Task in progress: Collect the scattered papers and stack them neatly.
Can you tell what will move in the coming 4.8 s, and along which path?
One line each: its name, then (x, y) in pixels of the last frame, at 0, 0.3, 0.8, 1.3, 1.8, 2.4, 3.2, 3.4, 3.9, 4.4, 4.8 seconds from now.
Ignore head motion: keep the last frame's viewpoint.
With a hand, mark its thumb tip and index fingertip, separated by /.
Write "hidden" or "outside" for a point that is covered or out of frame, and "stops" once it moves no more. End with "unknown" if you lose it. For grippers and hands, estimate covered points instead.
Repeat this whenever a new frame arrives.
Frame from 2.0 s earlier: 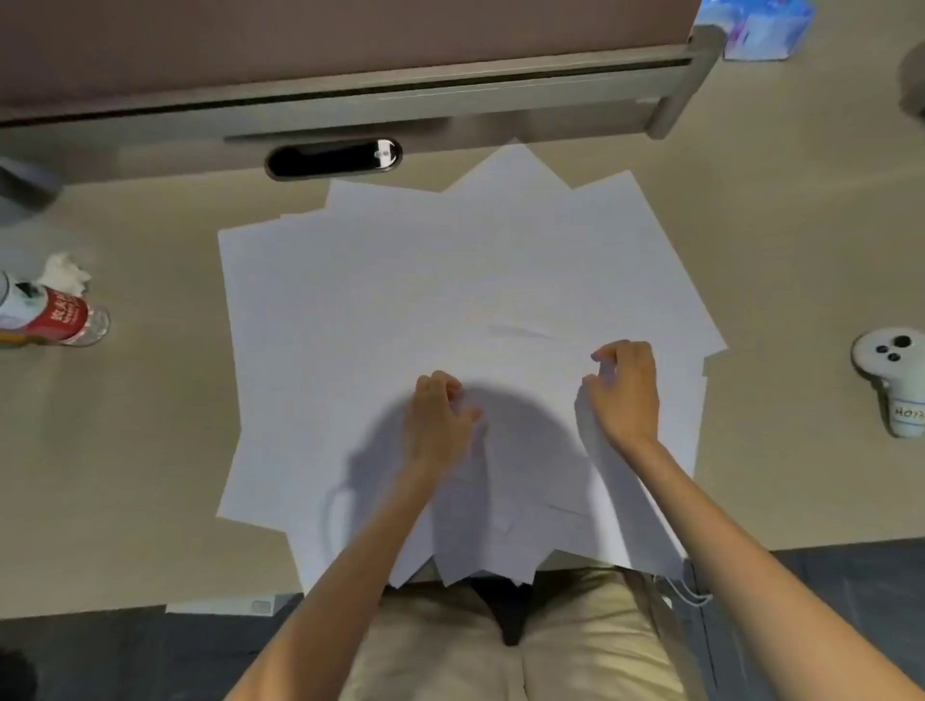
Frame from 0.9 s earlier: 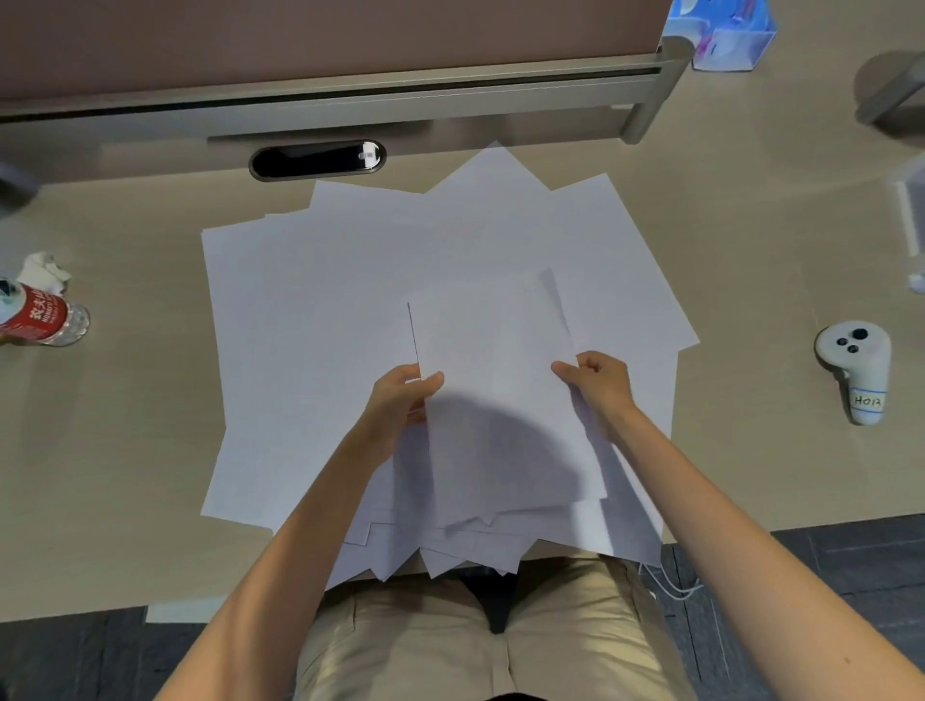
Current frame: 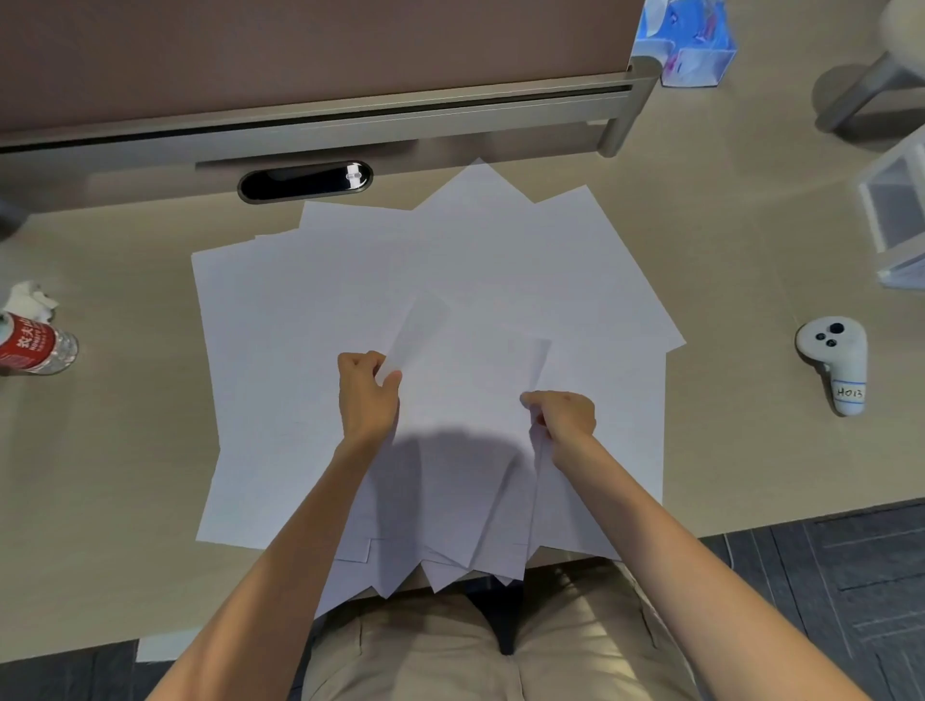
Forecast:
stack of white paper sheets: (457, 434) (468, 432) (478, 404) (479, 403) (474, 387) (485, 361) (459, 334) (452, 326) (426, 360) (413, 359) (413, 360)
left hand: (395, 373)/(392, 370) (408, 380)/(403, 385) (411, 379)/(407, 370) (355, 374)/(312, 350) (367, 330)/(334, 325) (365, 321)/(348, 313) (353, 330)/(355, 345) (325, 342)/(324, 347) (370, 343)/(355, 331) (357, 357)/(334, 329) (356, 355)/(333, 325)
right hand: (527, 407)/(542, 405) (519, 404)/(548, 406) (562, 331)/(552, 337) (552, 360)/(572, 364) (555, 352)/(584, 363) (561, 348)/(583, 343) (543, 357)/(553, 362) (571, 324)/(572, 326) (483, 350)/(488, 355) (547, 321)/(554, 326) (523, 295)/(530, 305)

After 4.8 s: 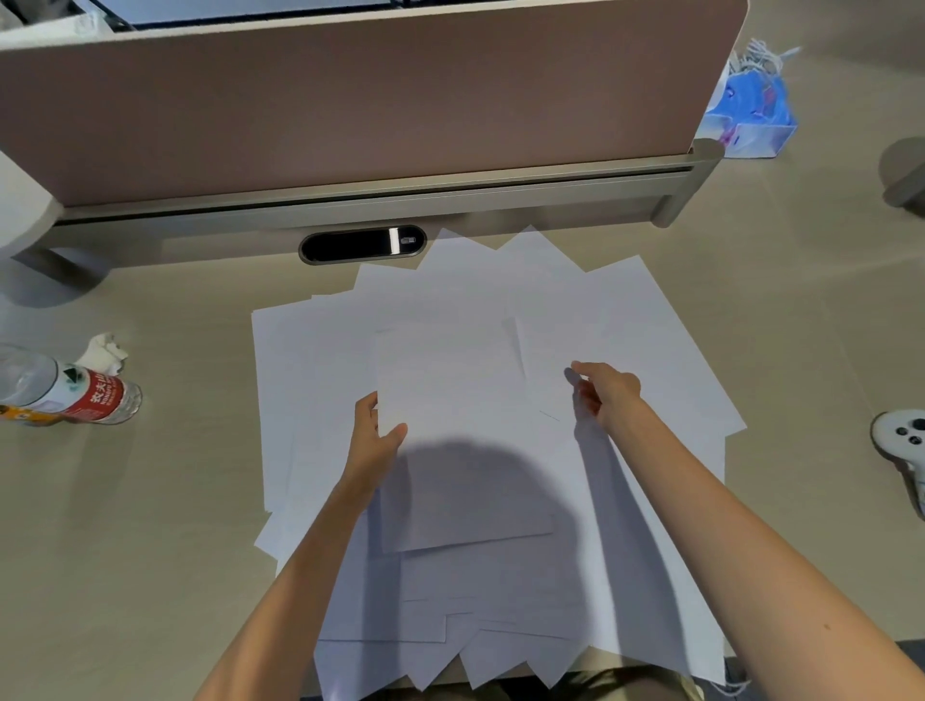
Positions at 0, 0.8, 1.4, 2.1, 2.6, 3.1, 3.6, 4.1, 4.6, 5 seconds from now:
stack of white paper sheets: (460, 431) (475, 394) (472, 397) (510, 376) (513, 377) (472, 396) (471, 394) (495, 409) (526, 467) (524, 476)
left hand: (404, 425)/(383, 391) (411, 399)/(401, 391) (405, 408)/(402, 401) (433, 396)/(443, 394) (361, 398)/(333, 384) (364, 400)/(341, 399) (399, 395)/(403, 384) (404, 395)/(398, 388) (424, 443)/(416, 440) (428, 458)/(427, 443)
right hand: (574, 370)/(581, 381) (567, 319)/(597, 293) (565, 317)/(580, 294) (562, 367)/(570, 377) (571, 421)/(568, 399) (552, 394)/(564, 408) (517, 384)/(537, 373) (555, 429)/(554, 385) (599, 482)/(595, 436) (603, 488)/(603, 447)

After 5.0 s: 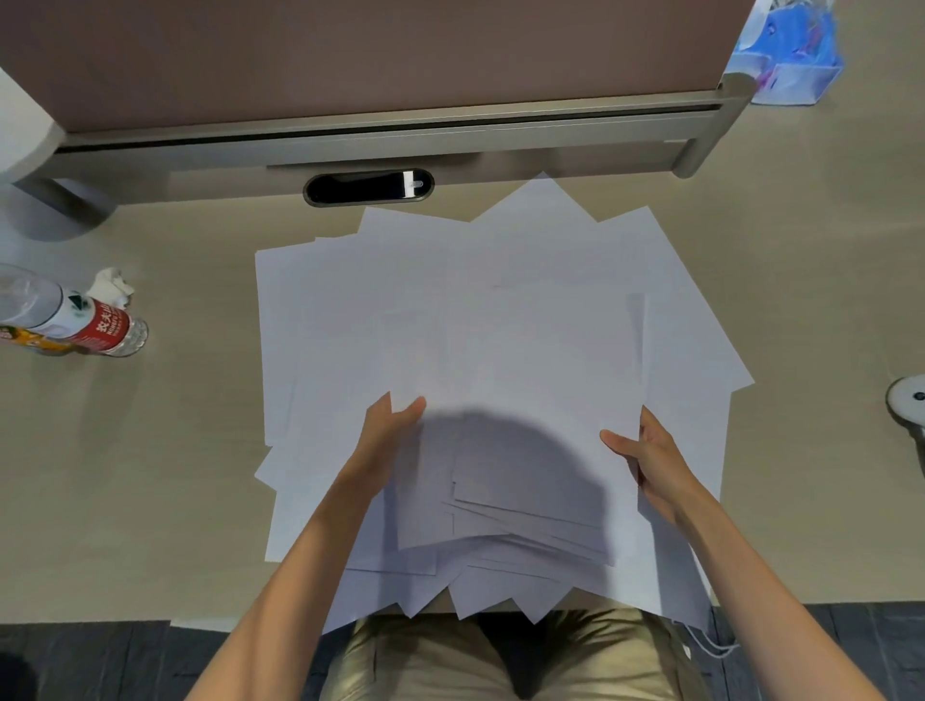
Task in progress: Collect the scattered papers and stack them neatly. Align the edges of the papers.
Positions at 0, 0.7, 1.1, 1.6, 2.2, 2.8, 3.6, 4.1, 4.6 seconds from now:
stack of white paper sheets: (520, 422) (517, 409) (510, 416) (514, 442) (522, 461) (527, 465) (613, 485) (620, 476) (627, 420)
left hand: (425, 399)/(425, 386) (470, 379)/(460, 370) (451, 387)/(429, 403) (454, 418)/(440, 419) (459, 451)/(461, 443) (463, 456)/(469, 444) (548, 468)/(532, 453) (554, 465)/(549, 448) (421, 410)/(393, 385)
right hand: (599, 438)/(604, 399) (550, 392)/(564, 385) (569, 402)/(602, 414) (588, 429)/(575, 415) (592, 443)/(593, 430) (596, 452)/(618, 416) (733, 453)/(748, 460) (683, 468)/(692, 442) (690, 453)/(705, 408)

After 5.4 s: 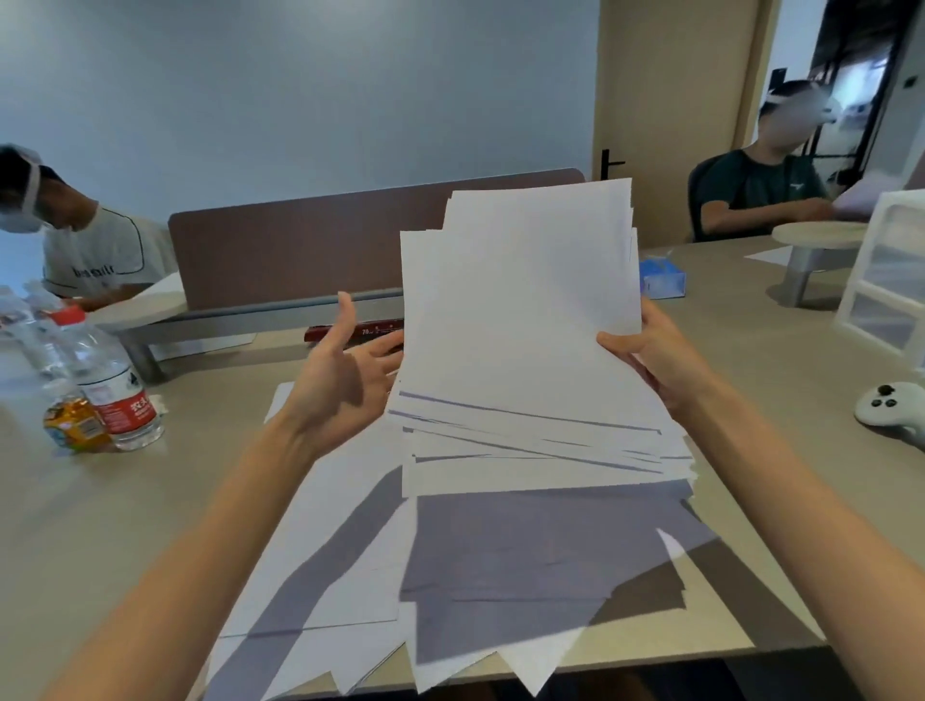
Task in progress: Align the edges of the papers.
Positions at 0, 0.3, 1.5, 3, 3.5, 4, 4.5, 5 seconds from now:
stack of white paper sheets: (528, 340) (471, 297) (467, 495) (477, 456) (520, 465) (487, 461) (511, 435) (490, 440)
white paper sheet: hidden hidden (309, 546) (300, 407) (362, 355) (475, 454) hidden hidden
white paper sheet: hidden hidden hidden hidden hidden (328, 431) (371, 410) (330, 362)
left hand: (363, 299)/(425, 335) (405, 308)/(415, 316) (401, 479)/(389, 483) (241, 363)/(243, 372) (298, 304)/(302, 304) (422, 410)/(418, 411) (358, 376)/(343, 377) (282, 309)/(279, 312)
right hand: (596, 339)/(601, 296) (546, 283)/(552, 248) (554, 426)/(566, 440) (529, 429)/(532, 424) (530, 429)/(540, 430) (524, 431)/(532, 425) (550, 409)/(544, 394) (537, 414)/(534, 403)

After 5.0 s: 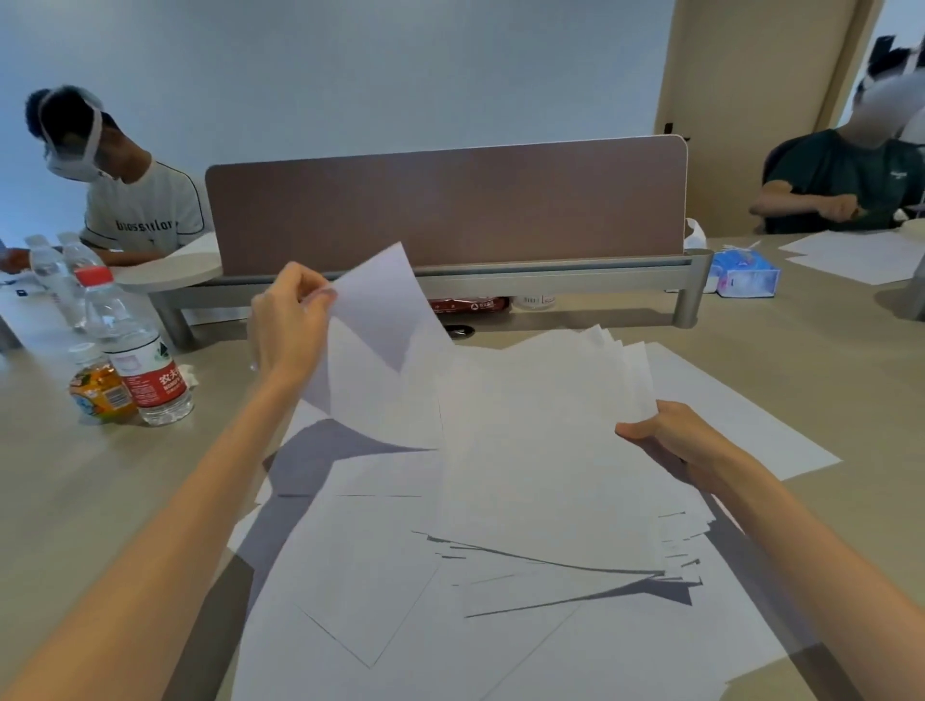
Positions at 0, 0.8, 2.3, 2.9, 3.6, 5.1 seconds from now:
stack of white paper sheets: (556, 455) (585, 467) (566, 463) (568, 450) (565, 451) (624, 364)
white paper sheet: (383, 354) (514, 434) hidden hidden hidden hidden
left hand: (329, 286)/(326, 288) (479, 295)/(476, 304) (507, 379)/(508, 386) (516, 432)/(507, 429) (512, 427)/(503, 419) (559, 351)/(566, 341)
right hand: (617, 431)/(612, 416) (630, 371)/(618, 396) (597, 396)/(595, 383) (638, 410)/(649, 416) (708, 408)/(734, 407) (694, 353)/(675, 324)

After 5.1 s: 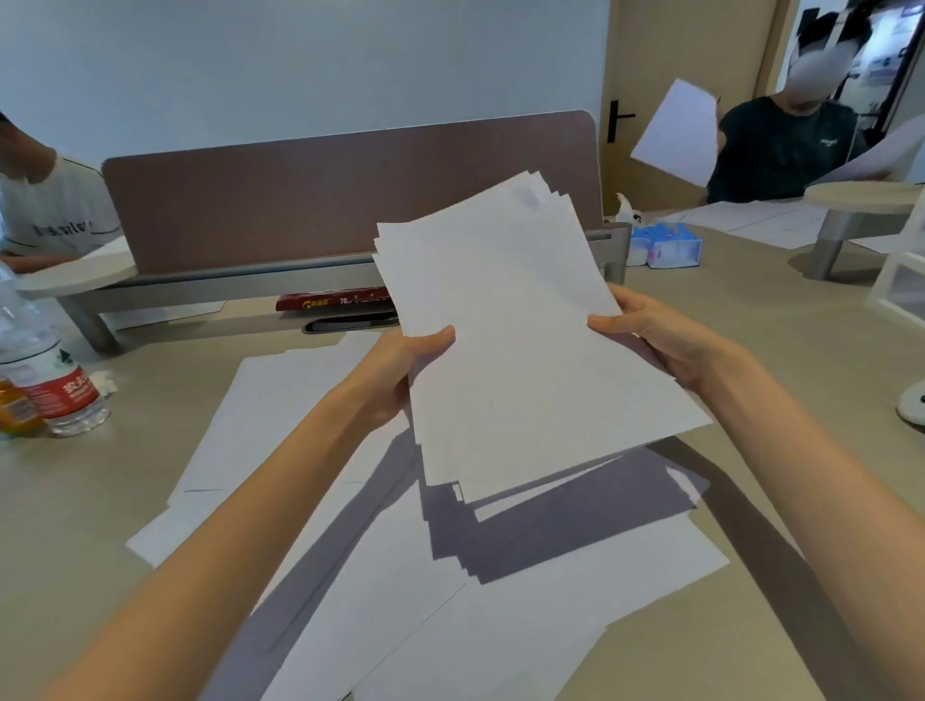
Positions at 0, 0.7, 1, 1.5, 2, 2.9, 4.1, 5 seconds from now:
stack of white paper sheets: (520, 340) (430, 410) (429, 418) (431, 422) (430, 423) (426, 438) (440, 464) (442, 447)
small bunch of white paper sheets: (267, 419) (277, 453) (280, 453) (269, 472) (262, 468) (186, 309) (433, 415) (441, 433)
left hand: (455, 331)/(463, 321) (262, 413)/(249, 397) (258, 420)/(195, 416) (250, 414)/(223, 418) (232, 449)/(222, 449) (66, 277)/(64, 253) (374, 434)/(387, 420) (364, 408)/(340, 414)
right hand: (585, 324)/(571, 297) (491, 406)/(482, 375) (488, 413)/(484, 385) (486, 417)/(483, 389) (485, 418)/(481, 388) (470, 411)/(475, 383) (521, 331)/(496, 355) (497, 384)/(506, 378)

